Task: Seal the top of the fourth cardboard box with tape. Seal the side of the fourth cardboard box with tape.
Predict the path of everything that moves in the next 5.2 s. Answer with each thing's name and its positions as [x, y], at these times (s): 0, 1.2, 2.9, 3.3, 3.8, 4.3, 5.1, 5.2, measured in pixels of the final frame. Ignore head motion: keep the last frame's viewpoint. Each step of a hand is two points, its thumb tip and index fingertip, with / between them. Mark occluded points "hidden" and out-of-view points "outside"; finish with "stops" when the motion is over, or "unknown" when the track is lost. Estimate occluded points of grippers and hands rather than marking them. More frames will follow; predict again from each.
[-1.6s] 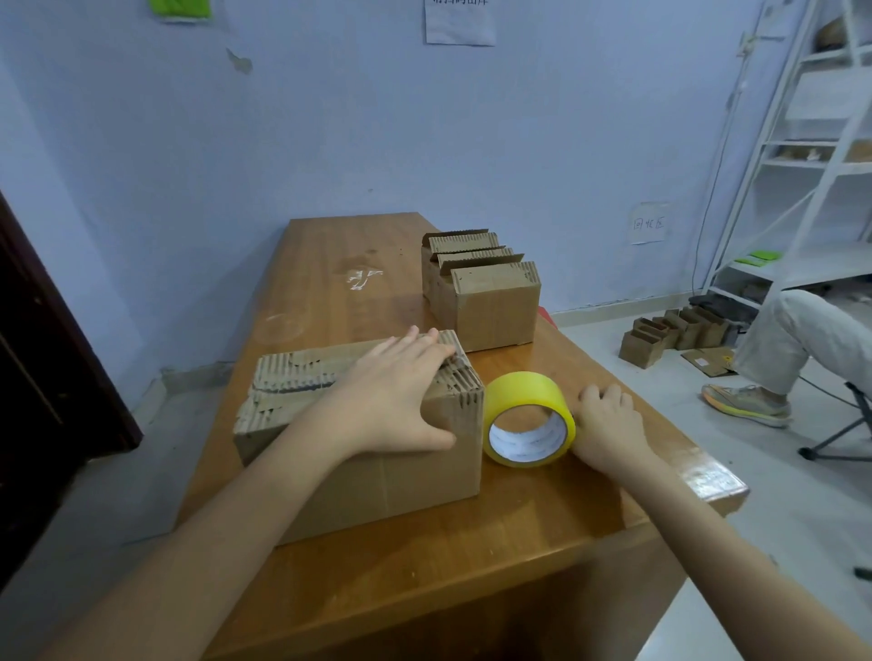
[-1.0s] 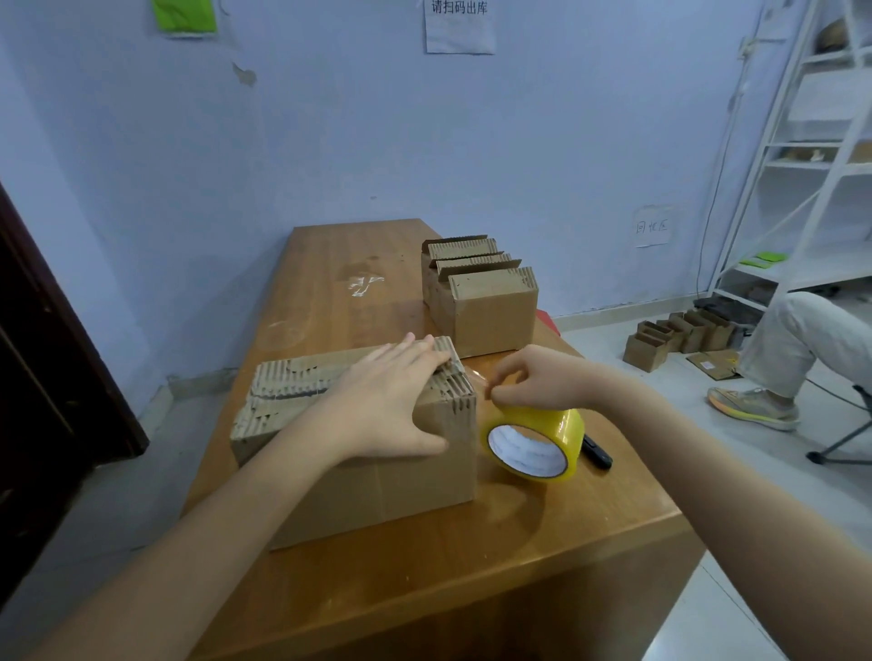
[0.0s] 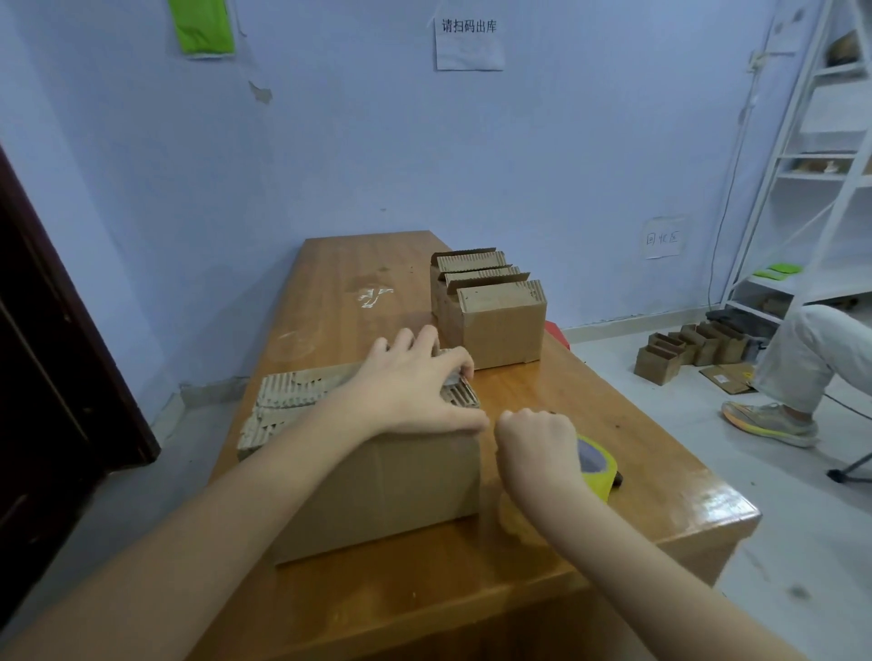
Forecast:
closed cardboard box: [371, 463] [347, 458] [361, 432] stops
yellow tape roll: [589, 470] [536, 502] [591, 481] [602, 528] [594, 558] [584, 551] [533, 432] [526, 423]
left hand: [493, 418]/[474, 376] [254, 469]/[281, 384] [516, 421]/[480, 362] [503, 438]/[531, 435] [490, 476]/[510, 454] [485, 441]/[494, 467] [431, 357]/[414, 378] [401, 347]/[385, 369]
right hand: [515, 428]/[508, 431] [415, 397]/[397, 380] [638, 551]/[556, 389] [579, 388]/[506, 384] unknown

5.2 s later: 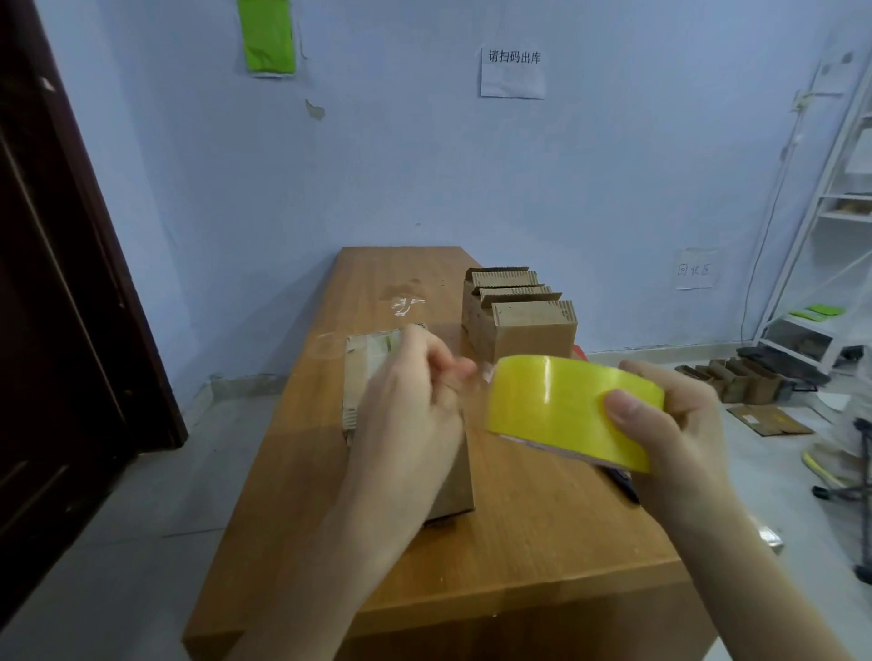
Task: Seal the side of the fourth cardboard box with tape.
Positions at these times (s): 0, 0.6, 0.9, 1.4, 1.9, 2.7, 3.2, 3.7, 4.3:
closed cardboard box: [381, 402] [381, 402] [381, 402] [381, 402] [381, 402] [381, 402] [395, 419] stops
yellow tape roll: [574, 413] [544, 404] [540, 396] [533, 417] [529, 447] [521, 453] [509, 460] [506, 455] [528, 479]
left hand: [458, 346]/[443, 364] [320, 387]/[314, 404] [323, 406]/[318, 423] [324, 416]/[317, 433] [360, 434]/[363, 456] [363, 478]/[328, 439] [437, 470]/[424, 410] [443, 459]/[440, 403] [398, 493]/[428, 410]
right hand: [606, 407]/[625, 444] [498, 377]/[534, 388] [466, 359]/[519, 366] [462, 390]/[508, 381] [460, 399]/[521, 411] [431, 404]/[492, 425] [428, 400]/[499, 415] [487, 435]/[488, 398] [488, 441]/[498, 432]

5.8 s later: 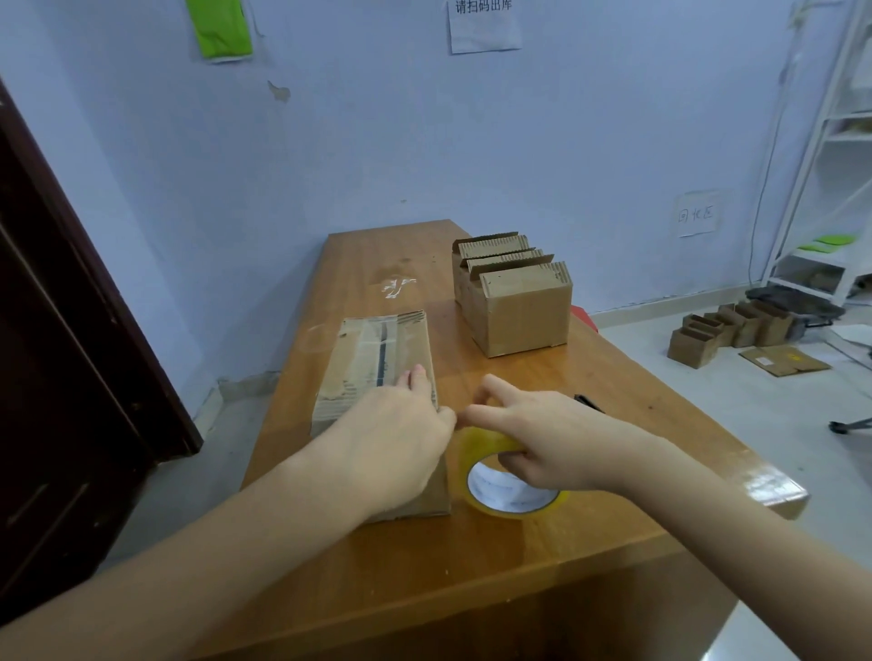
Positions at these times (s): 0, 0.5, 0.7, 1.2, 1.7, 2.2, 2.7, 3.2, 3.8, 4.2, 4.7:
yellow tape roll: [512, 473] [489, 479] stops
black utility knife: [589, 405] [589, 405] [589, 405] [596, 415] [533, 388] [495, 425] [463, 444] [502, 456] [597, 390] [598, 402] hidden
left hand: [432, 420]/[452, 389] [406, 427]/[437, 393] [415, 437]/[467, 387] [429, 434]/[461, 392] [440, 433]/[429, 452] [424, 438]/[436, 376] [396, 424]/[443, 365] [393, 432]/[441, 369] [424, 418]/[443, 364] [425, 422]/[446, 363] [417, 431]/[443, 362]
right hand: [496, 447]/[447, 420] [496, 459]/[436, 415] [489, 482]/[460, 402] [595, 415]/[606, 411] [503, 395]/[509, 388] [494, 428]/[482, 398] [466, 436]/[446, 407] [511, 440]/[479, 417] [580, 401]/[595, 388] [600, 404]/[610, 409] [452, 389]/[449, 378]

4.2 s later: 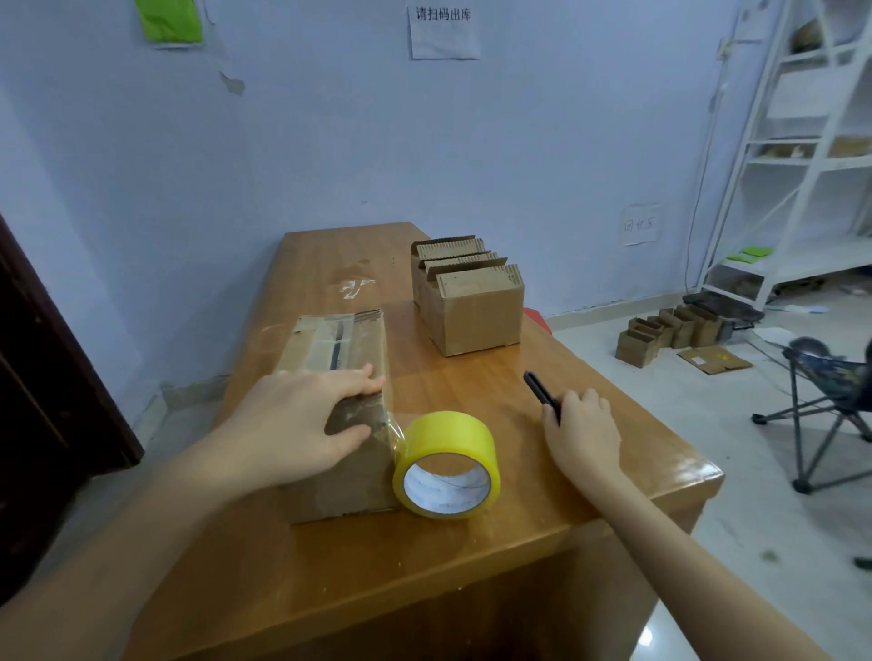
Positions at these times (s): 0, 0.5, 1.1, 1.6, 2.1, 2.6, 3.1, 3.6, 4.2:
yellow tape roll: [447, 465] [447, 465] [511, 471] [558, 443] [514, 454] stops
black utility knife: [545, 397] hidden hidden [590, 422] stops
left hand: [378, 417]/[400, 359] [371, 427]/[397, 358] [382, 404]/[396, 361] [397, 407]/[398, 355] [346, 413]/[369, 345] [264, 438]/[282, 405] [288, 427]/[278, 415] [288, 443]/[285, 410] [294, 419]/[284, 408]
right hand: [547, 399]/[557, 403] [405, 384]/[403, 374] [463, 405]/[465, 410] [500, 418]/[490, 404] [398, 413]/[343, 386] [384, 414]/[356, 391] [370, 415]/[362, 393] [373, 411]/[362, 390] [364, 407]/[368, 397]

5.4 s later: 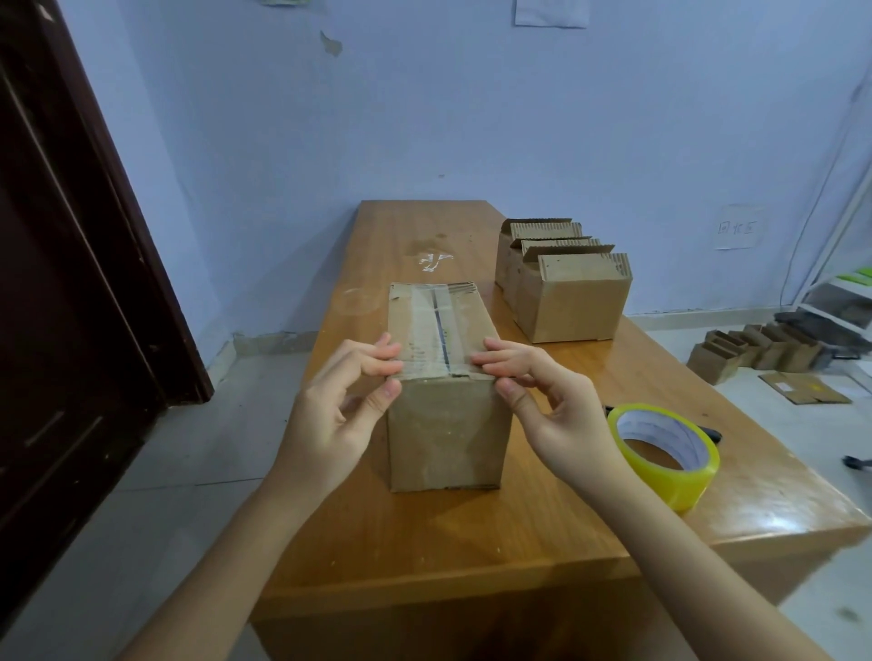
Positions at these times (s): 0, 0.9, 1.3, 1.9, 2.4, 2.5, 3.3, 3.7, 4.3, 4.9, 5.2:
closed cardboard box: [447, 386] [448, 380] [449, 375] [441, 369] [468, 391] [484, 399] [513, 405] stops
yellow tape roll: [661, 457] [661, 457] [661, 457] [661, 457] [661, 457] [661, 457] [656, 455] [690, 434] [746, 390] [721, 374] [748, 394]
left hand: [400, 376]/[404, 369] [405, 383]/[410, 370] [428, 380]/[415, 369] [369, 332]/[353, 318] [433, 298]/[430, 293] [451, 297]/[451, 286] [530, 319]/[551, 309] [584, 362]/[594, 318] [649, 353]/[643, 330] [609, 293]/[602, 324] [566, 313]/[557, 340]
right hand: [499, 377]/[480, 365] [498, 377]/[478, 371] [469, 271]/[461, 263] [489, 304]/[527, 319] [526, 353]/[547, 386] [535, 366]/[553, 405] [625, 476]/[655, 393] [670, 457]/[686, 370] [766, 425]/[731, 300] [727, 429]/[750, 345] [764, 368]/[829, 404]

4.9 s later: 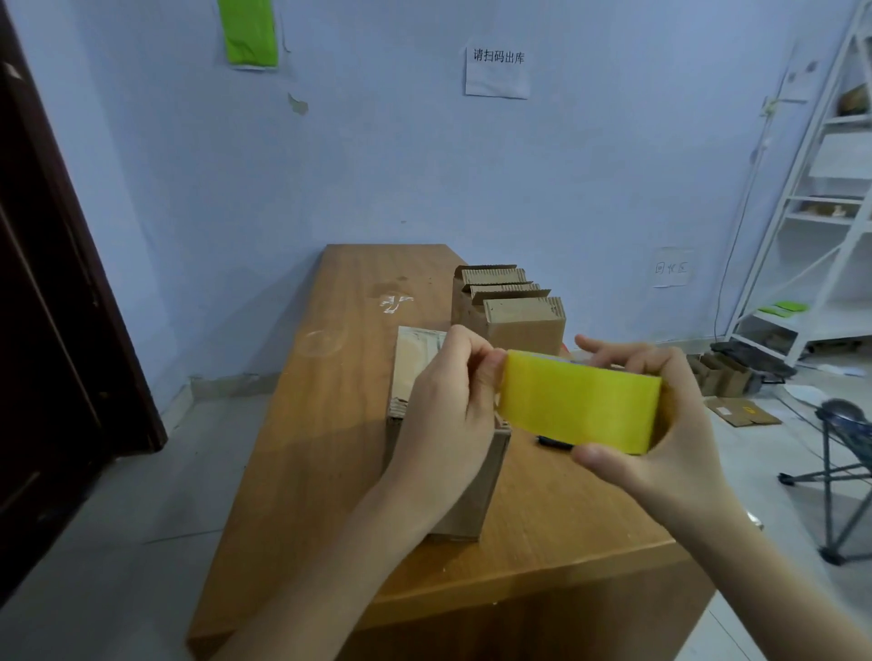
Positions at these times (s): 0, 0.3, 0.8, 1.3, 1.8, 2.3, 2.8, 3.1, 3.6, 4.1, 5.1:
closed cardboard box: [447, 436] [447, 436] [447, 436] [447, 436] [447, 436] [447, 436] [447, 436] [447, 436] [447, 436] [430, 426] [427, 417]
yellow tape roll: [580, 402] [598, 416] [583, 427] [598, 447] [588, 450] [575, 457] [550, 464] [544, 468] [537, 473] [549, 476] [538, 461]
left hand: [506, 342]/[503, 365] [479, 357]/[472, 379] [412, 334]/[400, 381] [366, 352]/[349, 383] [353, 369]/[335, 400] [357, 379]/[339, 407] [361, 427]/[376, 443] [361, 456]/[375, 462] [343, 443]/[340, 423] [480, 453]/[458, 411] [463, 469]/[465, 405]
right hand: [576, 442]/[610, 379] [603, 396]/[650, 420] [538, 432]/[585, 423] [578, 415]/[628, 446] [519, 415]/[591, 426] [502, 425]/[575, 419] [481, 425]/[550, 427] [480, 426]/[545, 434] [479, 428]/[543, 435] [479, 422]/[538, 432] [523, 431]/[518, 421]

